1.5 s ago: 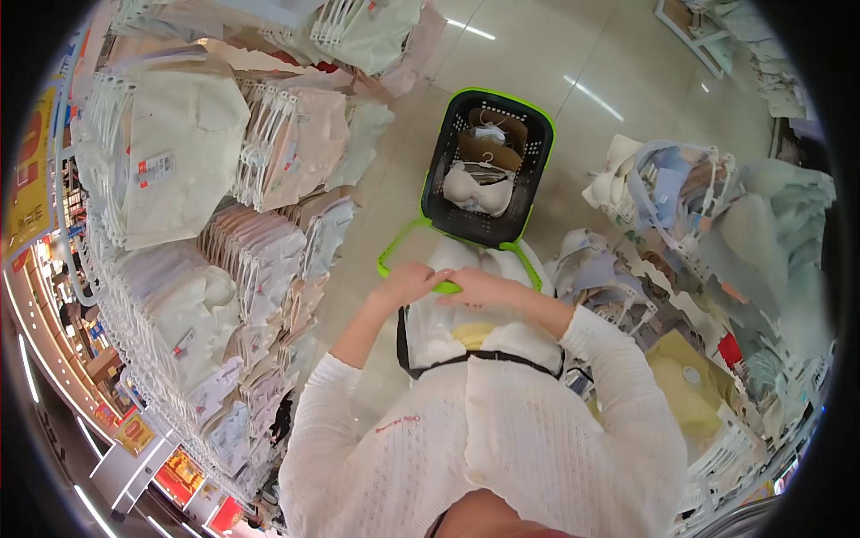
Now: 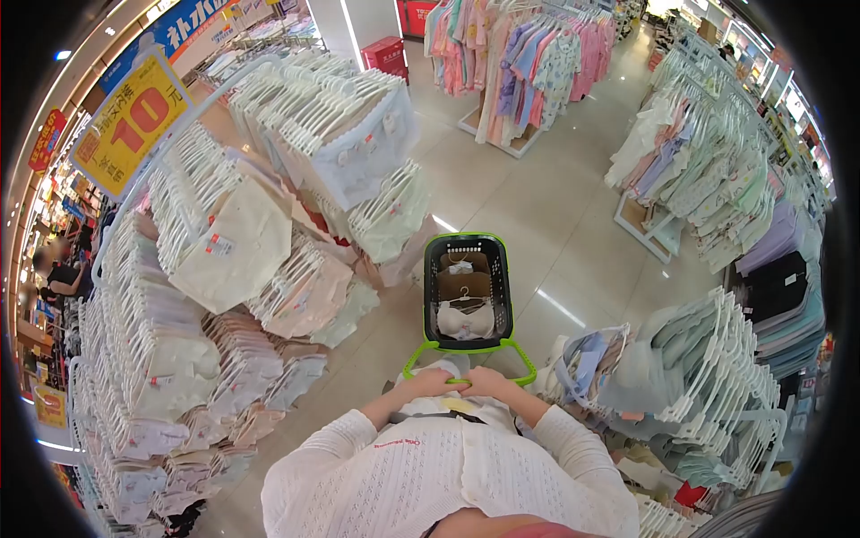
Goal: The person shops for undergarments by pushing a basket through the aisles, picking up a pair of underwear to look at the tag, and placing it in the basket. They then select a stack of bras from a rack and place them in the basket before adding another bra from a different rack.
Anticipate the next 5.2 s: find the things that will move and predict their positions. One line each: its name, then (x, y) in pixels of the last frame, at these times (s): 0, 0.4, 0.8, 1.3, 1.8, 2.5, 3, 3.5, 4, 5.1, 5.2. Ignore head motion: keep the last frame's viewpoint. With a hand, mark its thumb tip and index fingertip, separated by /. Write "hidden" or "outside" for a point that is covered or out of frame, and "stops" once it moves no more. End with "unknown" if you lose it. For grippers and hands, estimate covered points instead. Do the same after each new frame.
black shopping basket with green handle: (466, 292) (472, 245) (474, 218) (481, 192) (487, 173) (476, 148) (451, 134) (441, 126) (430, 104) (389, 100) (386, 100)
left hand: (465, 387)/(448, 387) (483, 331)/(467, 334) (498, 289)/(478, 303) (510, 231)/(494, 254) (526, 209)/(517, 231) (527, 172)/(517, 194) (497, 132)/(492, 150) (478, 117)/(476, 133) (472, 98)/(467, 113) (431, 80)/(426, 94) (423, 81)/(420, 95)
right hand: (461, 394)/(464, 386) (496, 340)/(502, 333) (521, 289)/(530, 284) (530, 229)/(533, 219) (544, 205)/(542, 196) (538, 168)/(536, 161) (505, 132)/(502, 127) (483, 117)/(479, 113) (475, 95)/(475, 99) (430, 77)/(428, 79) (423, 77)/(422, 79)

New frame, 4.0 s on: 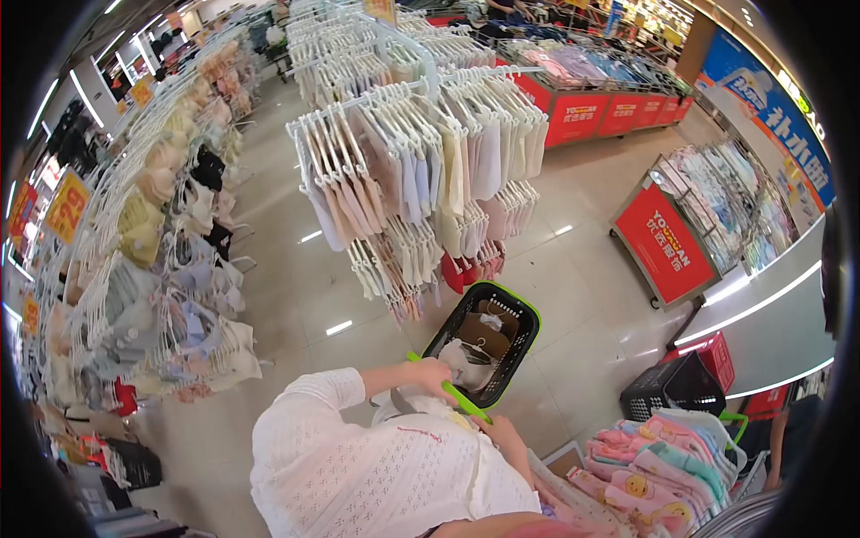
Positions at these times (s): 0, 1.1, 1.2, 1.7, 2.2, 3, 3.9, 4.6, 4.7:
black shopping basket with green handle: (481, 344) (526, 294) (528, 290) (543, 271) (568, 250) (578, 226) (583, 225) stops
left hand: (451, 405)/(440, 389) (537, 368)/(522, 356) (540, 356)/(524, 346) (555, 327)/(535, 322) (592, 298)/(571, 297) (619, 283)/(600, 282) (620, 287)/(600, 291) stops
right hand: (472, 421)/(484, 427) (558, 376)/(566, 377) (562, 365)/(569, 367) (574, 334)/(580, 334) (608, 298)/(609, 300) (630, 288)/(628, 291) stops

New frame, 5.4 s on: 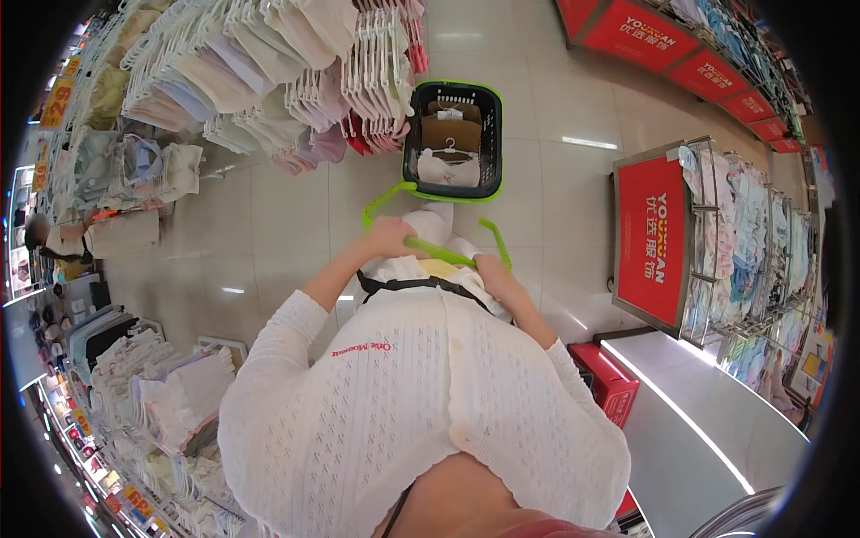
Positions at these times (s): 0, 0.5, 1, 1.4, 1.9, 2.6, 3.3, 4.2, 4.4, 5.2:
black shopping basket with green handle: (453, 141) (458, 122) (461, 78) (457, 50) (458, 30) (478, 22) (496, 13) (488, 22) (485, 23) outside
left hand: (423, 257)/(406, 247) (429, 234)/(412, 219) (443, 167)/(432, 154) (457, 100)/(446, 97) (464, 69)/(453, 73) (520, 69)/(506, 76) (541, 63)/(523, 70) (502, 69)/(483, 79) (492, 62)/(472, 68) (505, 34)/(485, 34)
right hand: (471, 268)/(476, 269) (466, 246)/(479, 248) (471, 175)/(491, 183) (486, 107)/(497, 114) (490, 71)/(502, 77) (542, 66)/(545, 74) (558, 57)/(560, 63) (541, 65)/(541, 76) (524, 66)/(526, 78) (528, 43)/(529, 49)

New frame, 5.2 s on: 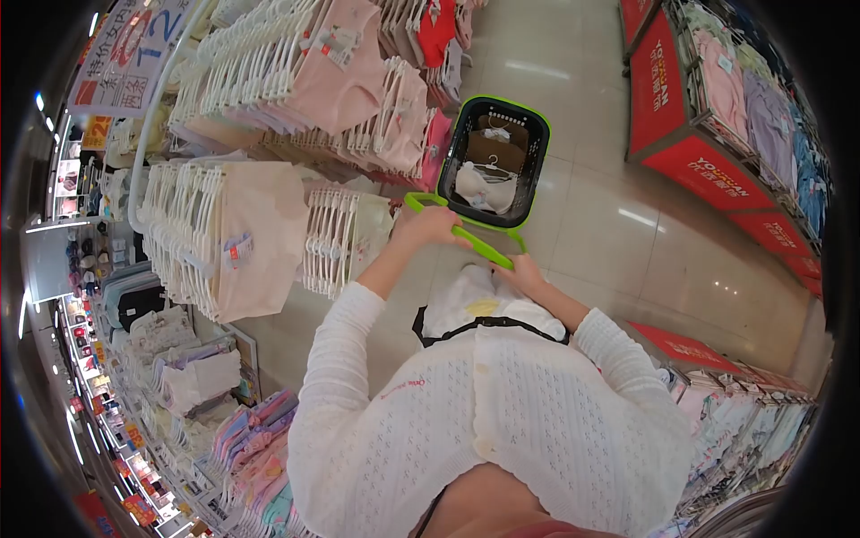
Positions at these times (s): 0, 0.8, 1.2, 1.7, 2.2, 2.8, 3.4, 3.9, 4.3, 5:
black shopping basket with green handle: (492, 163) (505, 100) (494, 74) (496, 49) (508, 32) (508, 30) (498, 32) (502, 11) (509, 3) (514, 4)
left hand: (468, 249)/(455, 228) (483, 191)/(470, 177) (479, 145)/(468, 140) (485, 104)/(476, 107) (496, 90)/(487, 84) (492, 70)/(462, 80) (497, 67)/(460, 54) (499, 44)/(462, 30) (506, 29)/(472, 11) (515, 22)/(479, 9)
right hand: (492, 266)/(499, 263) (511, 202)/(524, 203) (512, 156)/(523, 156) (514, 102)/(521, 103) (536, 71)/(544, 78) (519, 63)/(539, 73) (509, 71)/(528, 82) (501, 56)/(515, 68) (505, 44)/(520, 56) (515, 44)/(525, 56)

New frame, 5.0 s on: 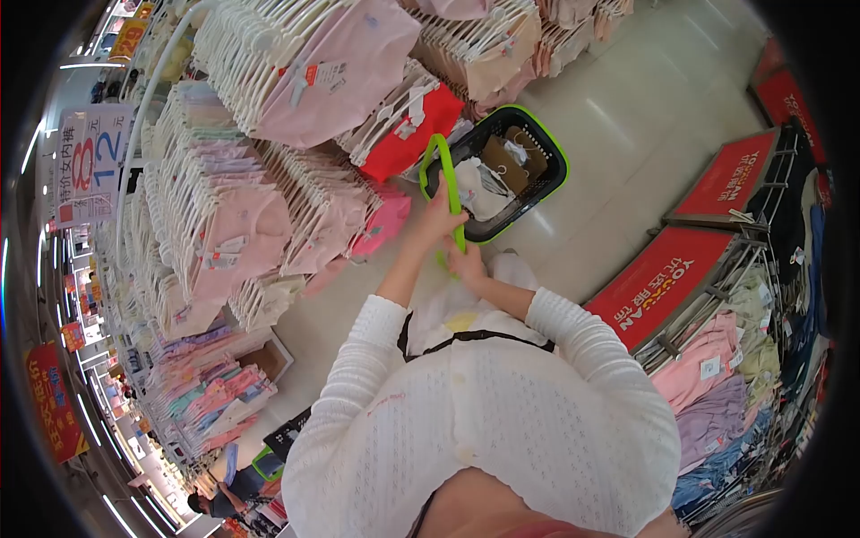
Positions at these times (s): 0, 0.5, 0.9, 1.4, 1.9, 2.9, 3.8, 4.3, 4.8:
black shopping basket with green handle: (500, 174) (502, 171) (511, 151) (529, 121) (584, 94) (651, 62) (624, 43) (612, 34) (615, 36)
pale pink underwear on hanger: (460, 7) (460, 7) (460, 7) (460, 7) (460, 7) (460, 7) outside outside outside
left hand: (465, 215)/(439, 170) (484, 210)/(467, 161) (507, 195)/(490, 140) (547, 160)/(529, 110) (599, 127)/(580, 83) (650, 88)/(636, 71) outside outside outside
right hand: (447, 237)/(450, 255) (463, 232)/(463, 250) (486, 206)/(484, 225) (530, 176)/(528, 198) (583, 143)/(579, 164) (652, 121)/(655, 134) (659, 70)/(669, 80) (625, 53)/(638, 60) (625, 52)/(638, 59)

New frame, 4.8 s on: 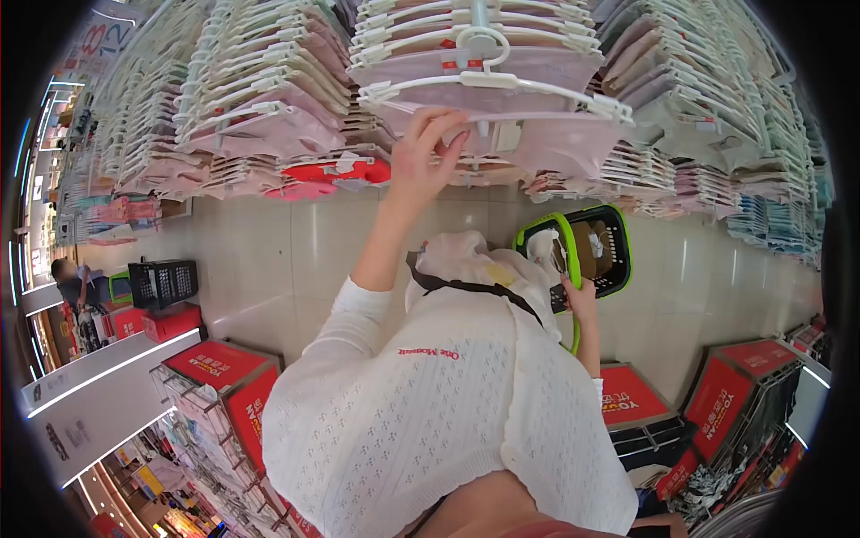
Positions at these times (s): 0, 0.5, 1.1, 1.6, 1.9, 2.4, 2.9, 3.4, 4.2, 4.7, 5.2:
black shopping basket with green handle: (575, 256) (583, 258) (586, 257) (595, 256) (598, 254) (595, 255) (579, 255) (571, 247) (579, 258) stops
pale pink underwear on hanger: (504, 137) (493, 99) (475, 107) (508, 134) (497, 138) (489, 129) (470, 119) (484, 115) stops
cream underwear on hanger: (484, 175) (484, 175) (484, 175) (484, 175) (484, 175) (484, 175) (484, 175) (484, 175) (484, 175) (479, 174) (467, 195)
left hand: (462, 142)/(464, 122) (467, 124)/(464, 91) (464, 143)/(445, 120) (528, 192)/(524, 177) (514, 186)/(514, 171) (502, 166)/(499, 159) (448, 150)/(442, 140) (298, 167)/(287, 173) (389, 164)/(383, 157) (433, 186)/(426, 180) (450, 224)/(447, 224)
right hand: (563, 275)/(567, 290) (566, 277)/(569, 289) (575, 274)/(578, 286) (575, 274)/(579, 285) (576, 274)/(578, 286) (576, 273)/(579, 286) (584, 271)/(588, 284) (596, 264)/(598, 275) (592, 271)/(593, 283) (585, 275)/(585, 288) (585, 276)/(585, 289)

